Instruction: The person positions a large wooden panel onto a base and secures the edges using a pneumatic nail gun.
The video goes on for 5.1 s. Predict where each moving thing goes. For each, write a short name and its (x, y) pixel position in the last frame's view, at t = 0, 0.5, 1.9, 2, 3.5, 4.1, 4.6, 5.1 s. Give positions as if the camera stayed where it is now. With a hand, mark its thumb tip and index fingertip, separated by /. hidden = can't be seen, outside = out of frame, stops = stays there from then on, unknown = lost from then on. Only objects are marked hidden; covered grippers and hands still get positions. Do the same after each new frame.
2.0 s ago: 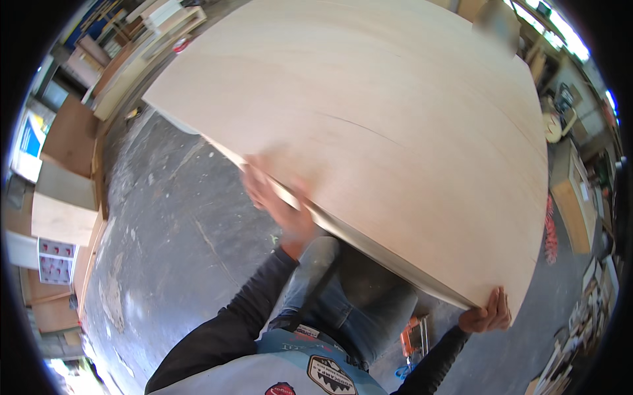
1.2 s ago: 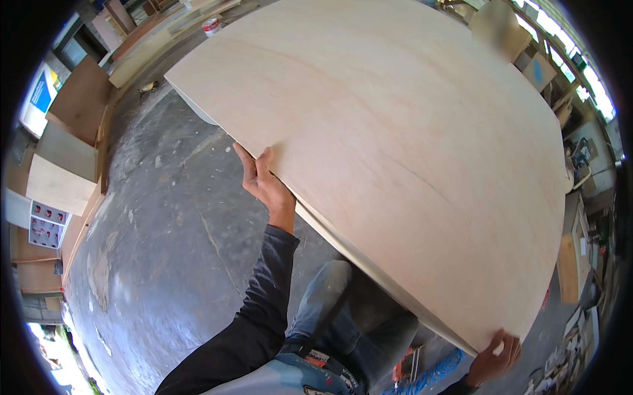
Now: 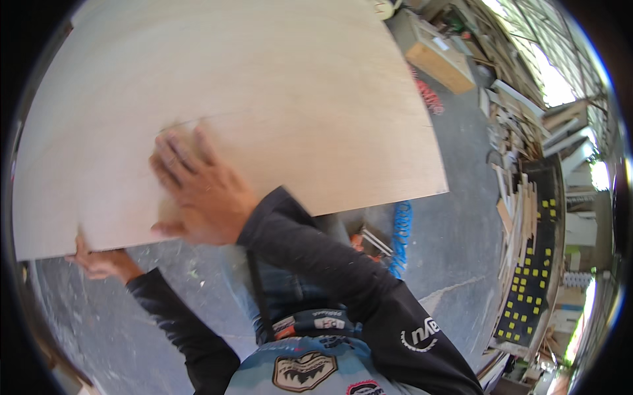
large plywood panel: (213, 104) (243, 110) (242, 108) (242, 109) (191, 101) stops
left hand: (84, 242)/(80, 233) (82, 241)/(80, 233) (74, 244)/(72, 240) (74, 245)/(72, 239) (93, 244)/(84, 243) (94, 240)/(83, 242) (93, 242)/(78, 243) (93, 246)/(78, 246)
right hand: (158, 232)/(159, 158) (174, 224)/(188, 154) (418, 213)/(431, 195) (421, 212)/(434, 195) (251, 162)/(256, 85) (241, 236)/(221, 185) (323, 226)/(324, 194) (273, 184)/(269, 144)

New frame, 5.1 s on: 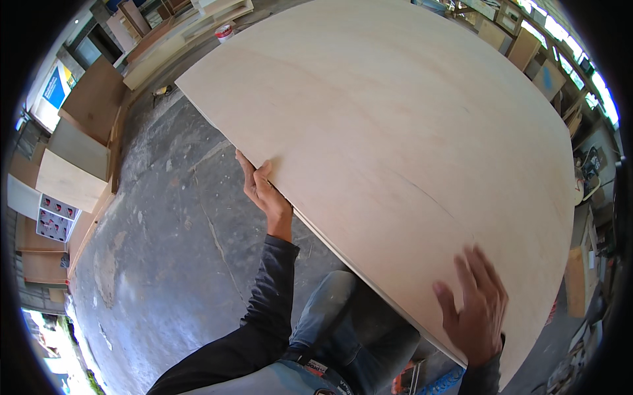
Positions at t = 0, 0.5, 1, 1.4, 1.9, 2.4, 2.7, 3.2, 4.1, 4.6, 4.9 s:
large plywood panel: (405, 143) (408, 144) (408, 145) (411, 139) (441, 181) (451, 178) stops
orange pneumatic nail gun: (404, 380) (404, 380) (404, 380) (404, 380) (404, 380) (404, 380) (391, 360) (405, 374) outside outside outside
blue coiled air hose: (443, 382) (443, 382) (443, 382) (443, 382) (443, 382) (443, 382) (443, 382) outside outside (462, 391) (466, 390)
left hand: (264, 166)/(247, 147) (268, 166)/(251, 148) (269, 167)/(251, 147) (262, 163)/(245, 146) (344, 220)/(337, 173) (423, 315)/(444, 286) (424, 312)/(444, 285) (429, 320)/(449, 293) unknown
right hand: (440, 285)/(461, 257) (350, 230)/(373, 172) (326, 228)/(351, 167) (371, 290)/(384, 247) (412, 317)/(428, 301) (414, 364)/(416, 366) (384, 368)/(387, 368) (393, 386)/(401, 386) outside outside outside

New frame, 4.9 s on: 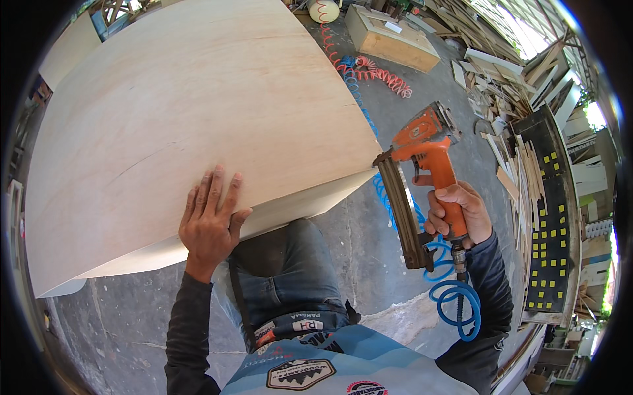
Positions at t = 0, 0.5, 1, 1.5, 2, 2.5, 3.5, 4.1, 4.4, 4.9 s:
orange pneumatic nail gun: (427, 168) (427, 168) (423, 169) (402, 176) (394, 178) (393, 177) (351, 183) (338, 188) (329, 191) (338, 187)
blue coiled air hose: (384, 197) (378, 195) (375, 198) (395, 214) (391, 215) (389, 215) (424, 314) (418, 318) (416, 323) (418, 314)
right hand: (444, 189)/(420, 181) (444, 191)/(419, 183) (441, 193)/(415, 184) (425, 209)/(396, 197) (416, 211)/(387, 198) (415, 209)/(386, 197) (379, 225)/(349, 209) (362, 234)/(336, 215) (356, 238)/(328, 218) (372, 231)/(340, 212)

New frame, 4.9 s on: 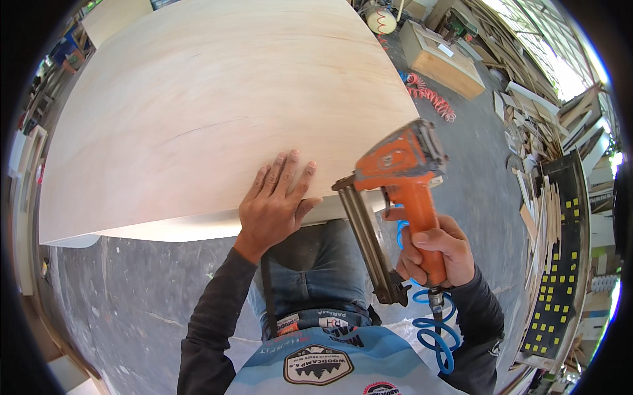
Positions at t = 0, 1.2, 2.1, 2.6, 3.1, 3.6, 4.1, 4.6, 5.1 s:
orange pneumatic nail gun: (401, 195) (340, 194) (334, 192) (294, 188) (256, 193) (255, 192) (245, 193) (209, 192) (180, 199)
blue coiled air hose: (433, 326) (409, 331) (405, 329) (382, 318) (365, 311) (368, 312) (361, 314) (332, 315) (306, 314)
left hand: (320, 199)/(312, 164) (154, 225)/(141, 189) (155, 223)/(143, 188) (159, 222)/(144, 188) (161, 222)/(145, 188) (160, 221)/(145, 188) (161, 221)/(146, 188) (130, 225)/(117, 198) (111, 224)/(103, 202)
right hand: (421, 237)/(394, 217) (362, 246)/(336, 222) (356, 246)/(330, 219) (315, 242)/(295, 220) (279, 241)/(264, 224) (277, 241)/(263, 225) (265, 243)/(253, 228) (228, 239)/(221, 224) (195, 239)/(197, 230)

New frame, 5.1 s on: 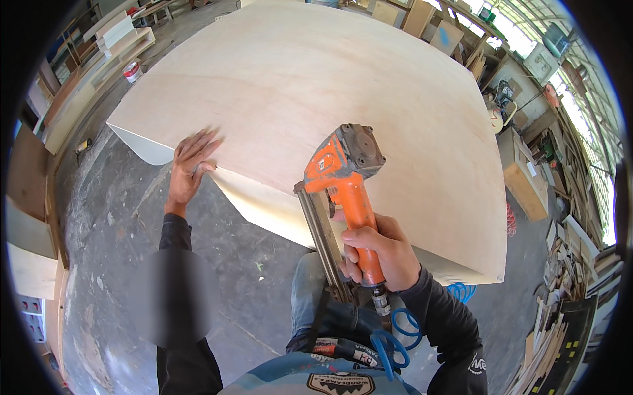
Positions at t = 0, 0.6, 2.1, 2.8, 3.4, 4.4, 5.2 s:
orange pneumatic nail gun: (345, 194) (339, 191) (273, 163) (268, 163) (253, 159) (228, 148) (409, 279)
blue coiled air hose: (404, 328) (400, 327) (362, 307) (359, 308) (353, 305) (345, 302) (464, 311)
left hand: (217, 163)/(219, 139) (215, 162)/(218, 138) (205, 160)/(210, 136) (205, 160)/(210, 137) (209, 164)/(212, 137) (213, 169)/(210, 135) (206, 166)/(206, 132)
right hand: (348, 233)/(336, 225) (343, 231)/(332, 225) (273, 196)/(271, 194) (269, 192)/(275, 202) (250, 186)/(253, 186) (223, 173)/(231, 176) (410, 323)/(407, 296)

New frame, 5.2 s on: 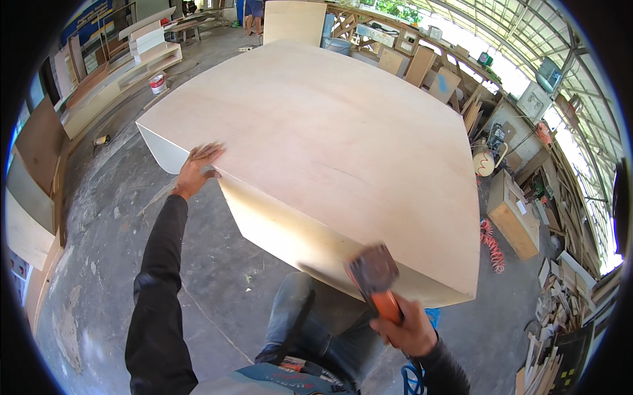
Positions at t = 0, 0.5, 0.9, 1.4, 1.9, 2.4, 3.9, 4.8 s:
orange pneumatic nail gun: (378, 284) outside hidden hidden hidden (105, 182) (150, 151) (157, 112)
blue coiled air hose: (431, 318) (515, 345) hidden hidden hidden (173, 111) (168, 102) (157, 76)
left hand: (221, 177)/(226, 149) (230, 258)/(231, 229) (176, 371)/(178, 368) (131, 331)/(136, 324) (91, 285)/(96, 284) (87, 187)/(91, 188) (154, 150)/(155, 140) (155, 150)/(158, 141)
right hand: (377, 324)/(377, 301) outside unknown

